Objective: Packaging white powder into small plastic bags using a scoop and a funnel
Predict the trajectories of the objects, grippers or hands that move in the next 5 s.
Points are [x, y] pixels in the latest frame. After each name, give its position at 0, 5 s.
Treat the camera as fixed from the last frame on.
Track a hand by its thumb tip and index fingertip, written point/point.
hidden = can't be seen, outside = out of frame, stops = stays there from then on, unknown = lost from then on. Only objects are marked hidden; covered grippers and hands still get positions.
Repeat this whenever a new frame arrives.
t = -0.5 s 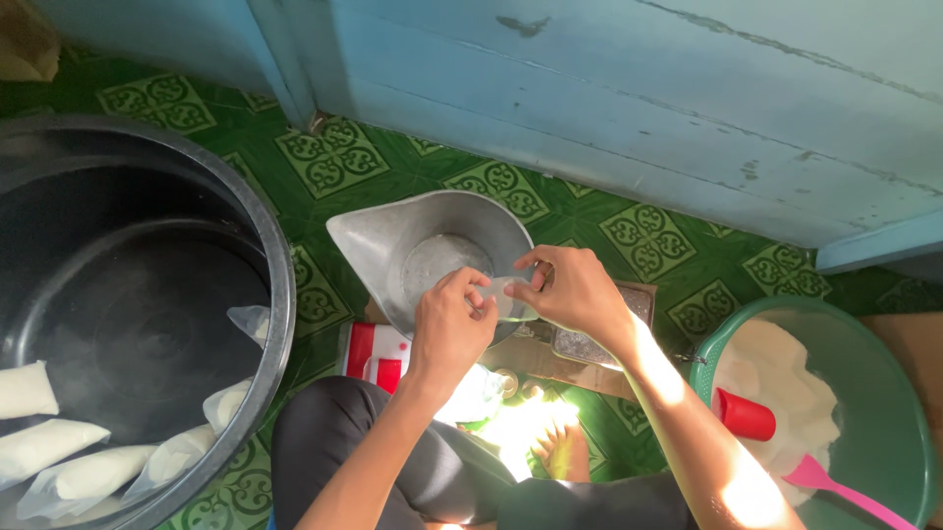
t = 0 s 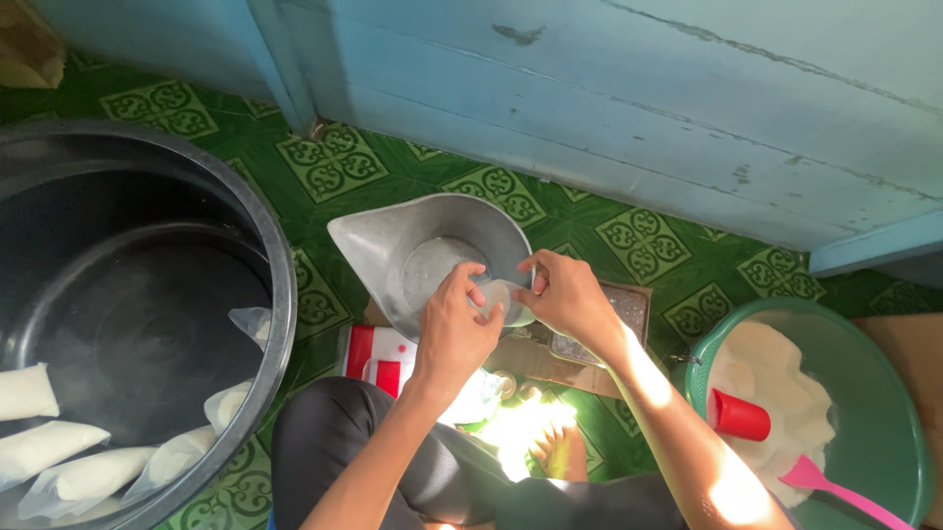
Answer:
red plastic cup: [740, 417] [725, 308]
right hand: [520, 299]/[523, 277] [761, 323]/[769, 284]

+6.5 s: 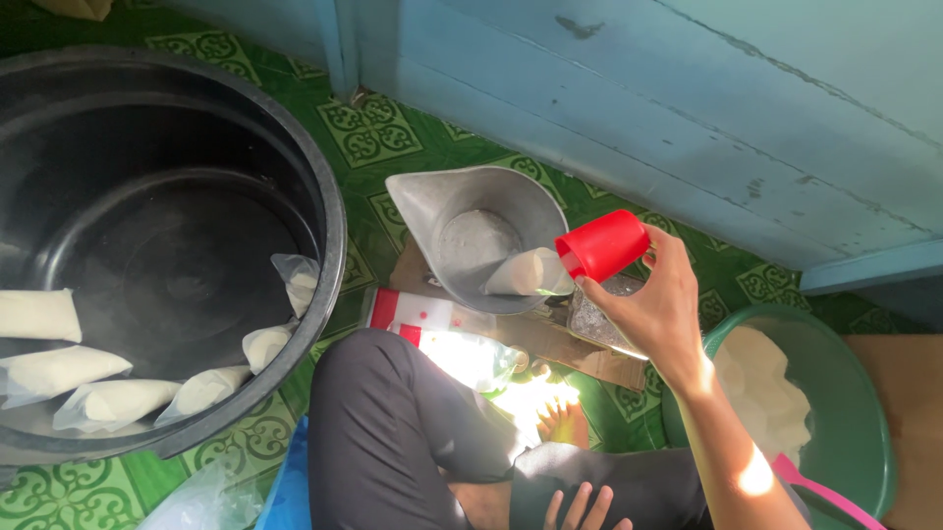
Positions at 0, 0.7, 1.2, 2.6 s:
red plastic cup: [603, 246] [595, 248] [583, 248] [593, 251]
right hand: [584, 282]/[637, 228] [576, 284]/[630, 228] [566, 286]/[618, 227] [576, 287]/[629, 229]

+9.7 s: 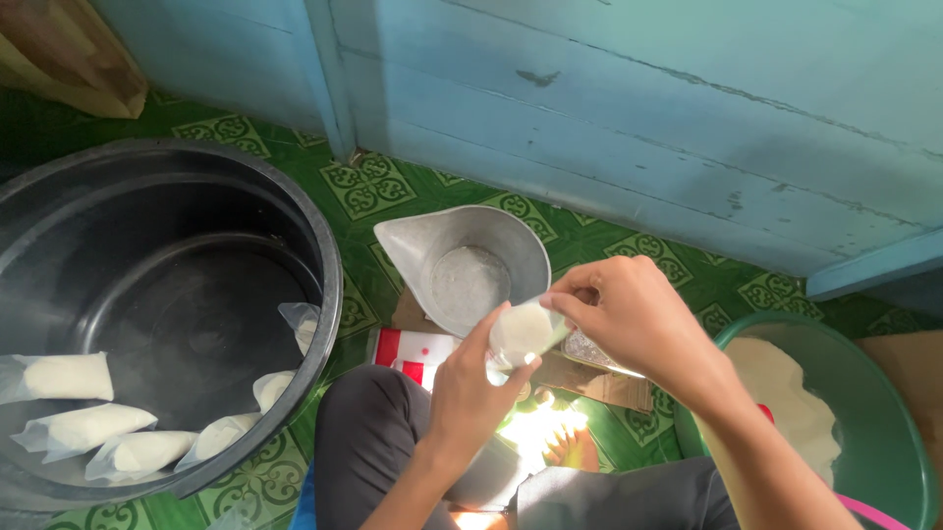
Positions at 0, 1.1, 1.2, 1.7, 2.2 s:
small clear plastic bag of white powder: [526, 333] [525, 288] stops
left hand: [534, 365]/[507, 304] [510, 293]/[511, 276] [511, 294]/[512, 276] [521, 294]/[520, 276] [522, 298]/[517, 269]
right hand: [547, 299]/[547, 315] [541, 273]/[539, 274] [541, 274]/[539, 276] [533, 283]/[542, 272] [546, 292]/[552, 262]

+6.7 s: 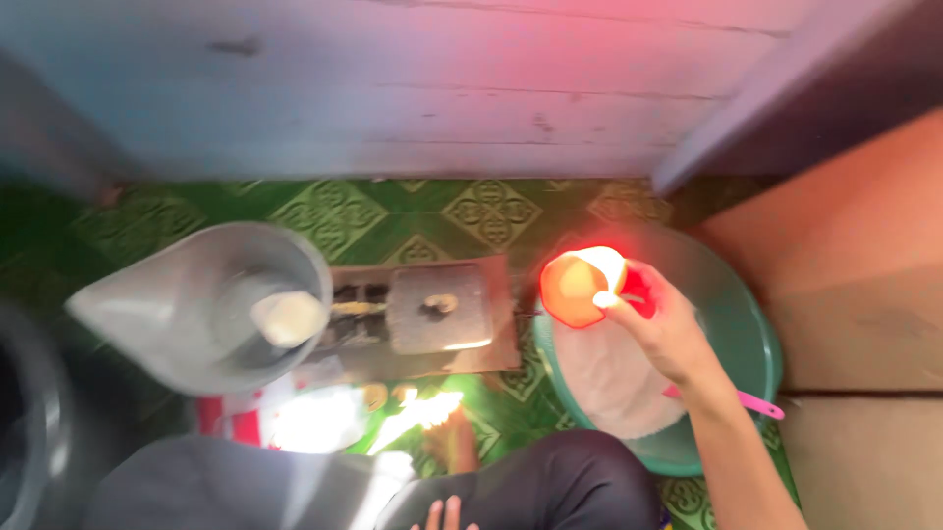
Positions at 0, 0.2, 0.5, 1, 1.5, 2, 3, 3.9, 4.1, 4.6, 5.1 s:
red plastic cup: [584, 284] [498, 277] [346, 293] [268, 290] [250, 293] [243, 296] [226, 301] [229, 303] [227, 305] [235, 302] [214, 307]
right hand: [598, 307]/[605, 267] [509, 292]/[508, 264] [342, 321]/[378, 255] [252, 336]/[308, 252] [242, 344]/[280, 261] [234, 343]/[271, 264] [224, 350]/[249, 268] [227, 349]/[251, 271] [229, 351]/[247, 274] [236, 349]/[254, 272] [221, 353]/[227, 276]

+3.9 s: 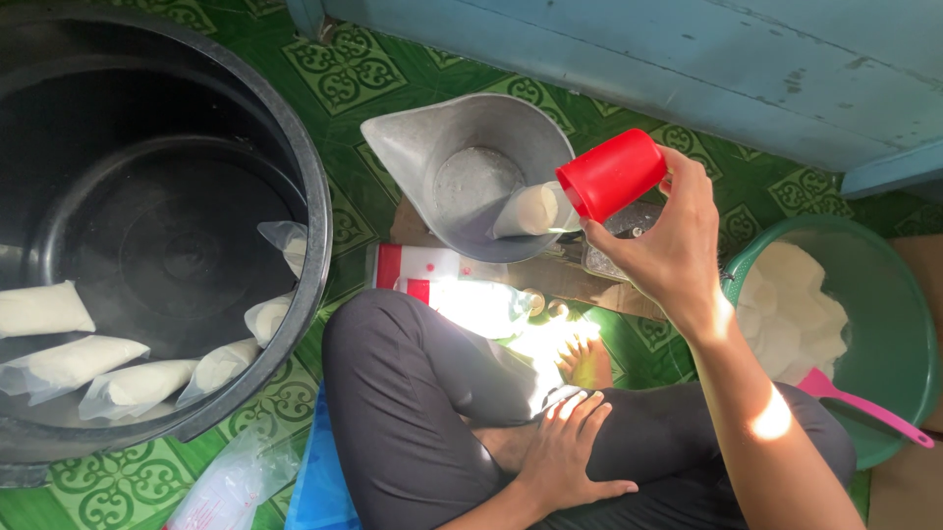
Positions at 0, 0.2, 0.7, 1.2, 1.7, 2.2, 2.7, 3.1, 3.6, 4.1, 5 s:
red plastic cup: [610, 175] [608, 176] [616, 176] [602, 175] [601, 180] [618, 181] [730, 190] [874, 252] [837, 329] [813, 317] [834, 317]
left hand: [634, 488]/[606, 405] [635, 489]/[606, 405] [634, 490]/[606, 406] [635, 490]/[606, 404] [634, 489]/[606, 405] [637, 490]/[609, 405] [653, 486]/[621, 406] [667, 481]/[639, 404] [603, 419]/[611, 409] [558, 420]/[573, 414] [593, 421]/[603, 410]
right hand: [587, 219]/[652, 150] [587, 221]/[649, 152] [593, 221]/[657, 151] [582, 220]/[639, 148] [584, 226]/[638, 152] [598, 224]/[657, 161] [761, 207]/[737, 209] [903, 273]/[866, 258] [810, 337]/[862, 335] [793, 325]/[833, 322] [808, 341]/[874, 314]

